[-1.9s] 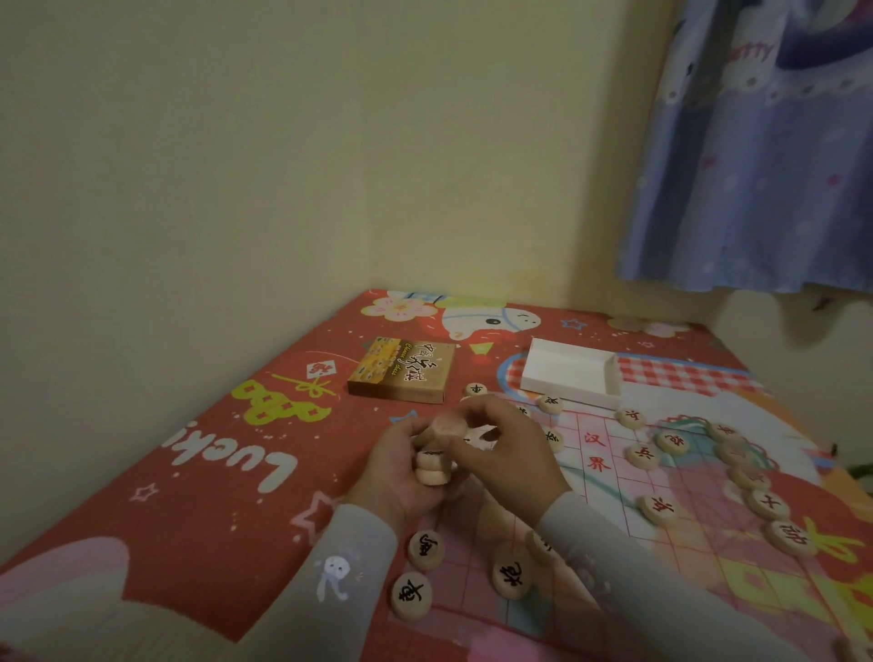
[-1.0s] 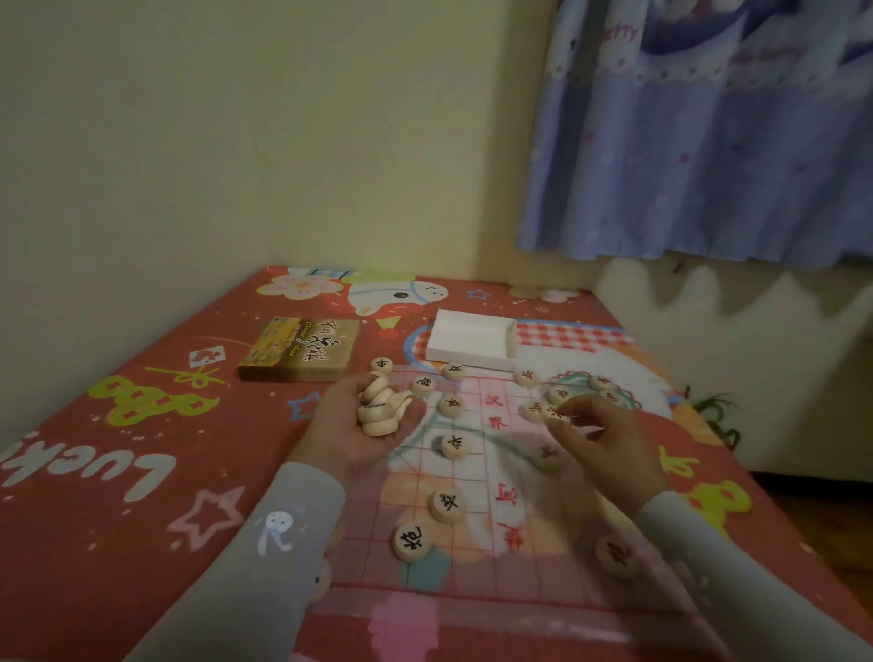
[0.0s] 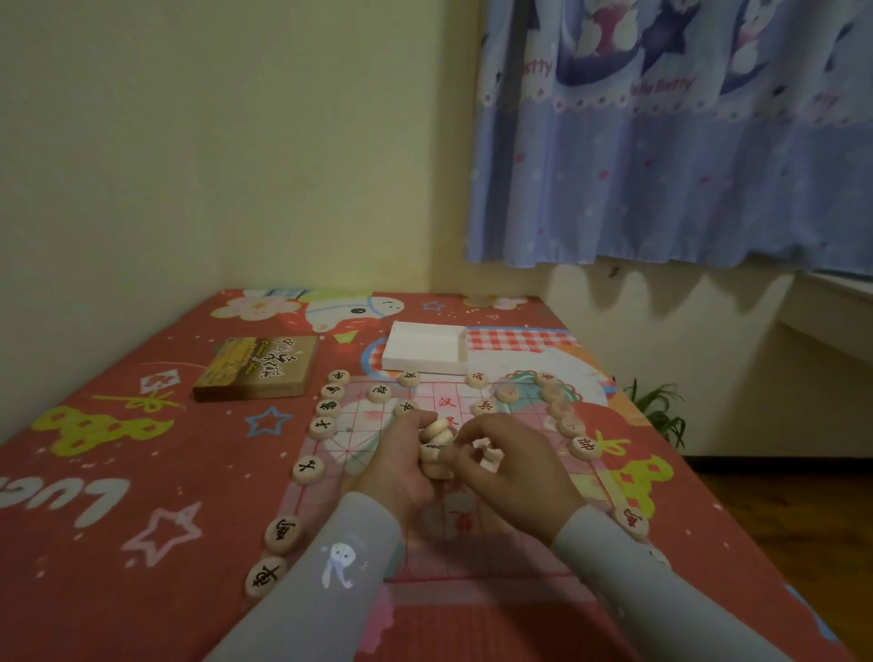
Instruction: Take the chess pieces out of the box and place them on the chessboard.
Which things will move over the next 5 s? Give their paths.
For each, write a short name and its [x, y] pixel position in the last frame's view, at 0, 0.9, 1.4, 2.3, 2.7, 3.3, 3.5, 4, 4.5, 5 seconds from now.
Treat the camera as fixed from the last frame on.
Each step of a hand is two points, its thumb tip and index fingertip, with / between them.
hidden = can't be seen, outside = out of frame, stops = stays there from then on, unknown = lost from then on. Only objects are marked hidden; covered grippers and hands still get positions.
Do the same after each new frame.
bunch of wooden chess pieces: [436, 449] [322, 419] [240, 448] [331, 427] [370, 420] [458, 425] [461, 427] [481, 435] [466, 439] [446, 424]
black elephant chess piece: hidden [415, 435] [291, 495] hidden hidden [294, 497] stops
red elephant chess piece: hidden hidden hidden [334, 441] [467, 402] [628, 478] [609, 491] stops
black general chess piece: hidden hidden hidden hidden hidden hidden hidden hidden [509, 414] [593, 414]
left hand: [447, 415]/[450, 429] [323, 390]/[327, 400] [236, 418]/[222, 433] [341, 403]/[348, 411] [368, 398]/[367, 406] [458, 400]/[456, 409] [461, 401]/[462, 412] [493, 411]/[500, 421] [460, 386]/[489, 417] [438, 391]/[461, 403]
right hand: [444, 452]/[456, 446] [407, 442]/[412, 431] [284, 499]/[294, 492] [337, 444]/[335, 436] [459, 403]/[468, 404] [610, 478]/[622, 475] [594, 482]/[605, 484] [529, 426]/[534, 424] [498, 429]/[505, 391] [579, 423]/[588, 396]

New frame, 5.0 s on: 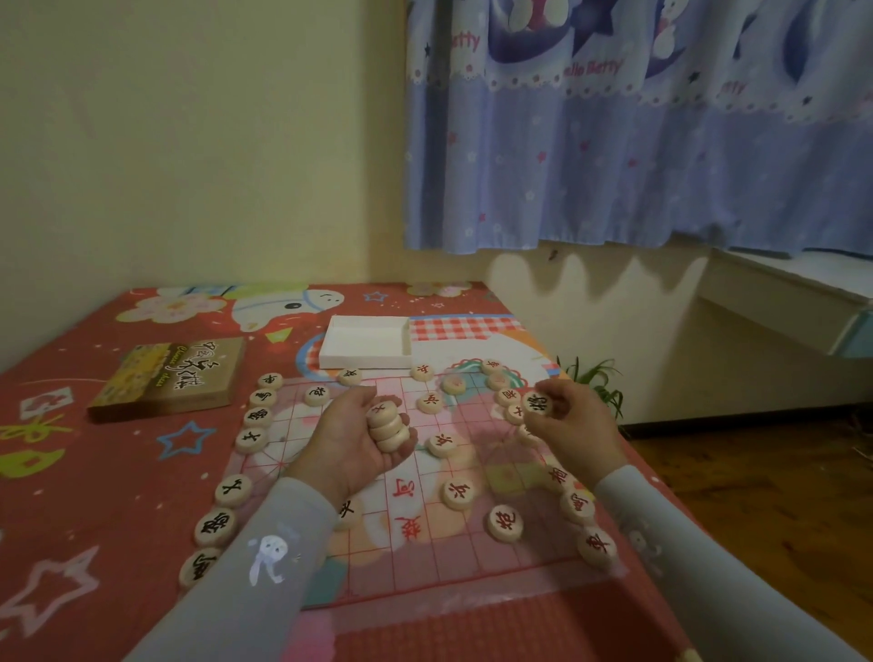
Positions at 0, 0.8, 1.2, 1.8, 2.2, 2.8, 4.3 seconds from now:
bunch of wooden chess pieces: [387, 426] [192, 414] [140, 449] [242, 455] [281, 427] [385, 422] hidden
black general chess piece: [537, 403] [309, 443] [244, 455] hidden hidden [241, 461] [241, 461]
red advisor chess piece: hidden hidden hidden [255, 421] [378, 403] [554, 427] [546, 456]
red soldier chess piece: hidden hidden hidden hidden [279, 422] [387, 414] [463, 492]
black soldier chess piece: hidden hidden hidden hidden [287, 437] [384, 430] [369, 432]
left hand: [377, 390]/[402, 402] [194, 390]/[166, 413] [150, 426]/[116, 448] [271, 416]/[270, 413] [293, 401]/[302, 396] [394, 414]/[394, 396] [372, 441]/[382, 411]
right hand: [524, 412]/[532, 384] [300, 455]/[303, 441] [227, 458]/[249, 450] [243, 440]/[244, 406] [369, 417]/[372, 383] [527, 432]/[548, 410] [461, 508]/[447, 484]

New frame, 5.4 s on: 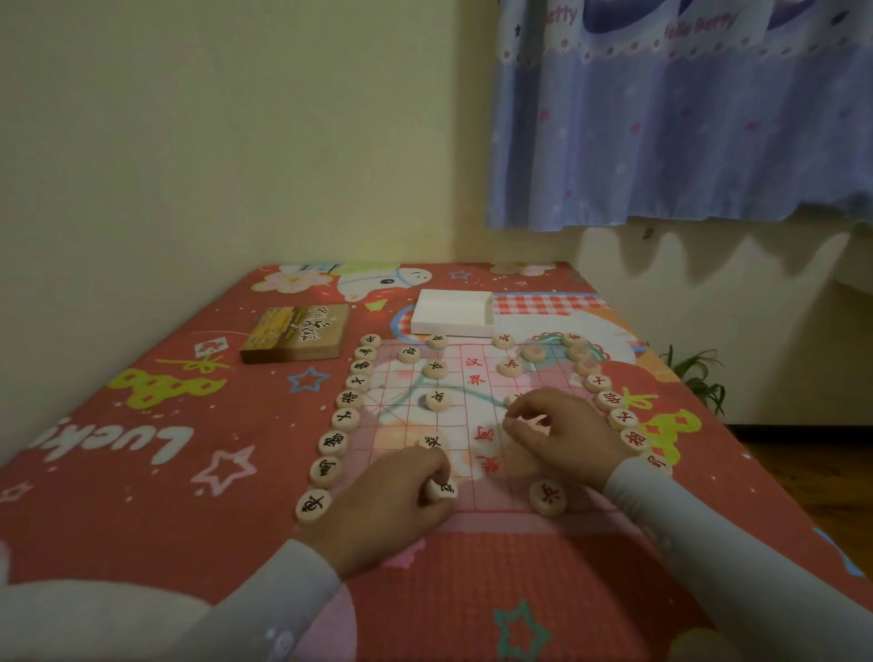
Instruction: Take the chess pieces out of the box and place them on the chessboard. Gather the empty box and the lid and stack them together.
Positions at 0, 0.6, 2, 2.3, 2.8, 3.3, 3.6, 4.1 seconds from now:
printed brown and yellow box lid: [296, 332] [296, 332] [393, 274] [444, 288] [447, 296] [449, 300] [448, 298] [455, 278]
shallow white box: [453, 313] [453, 313] [453, 313] [453, 313] [453, 313] [453, 300] [453, 293] [453, 283]
left hand: [456, 495]/[442, 483] [378, 395]/[372, 404] [371, 283]/[363, 278] [420, 293]/[419, 291] [421, 306]/[425, 305] [423, 304]/[421, 311] [419, 306]/[423, 303] [423, 280]/[422, 281]
right hand: [509, 420]/[506, 420] [469, 379]/[469, 382] [423, 275]/[420, 277] [472, 287]/[475, 298] [480, 302]/[484, 312] [475, 306]/[483, 316] [476, 307]/[483, 316] [478, 294]/[487, 280]

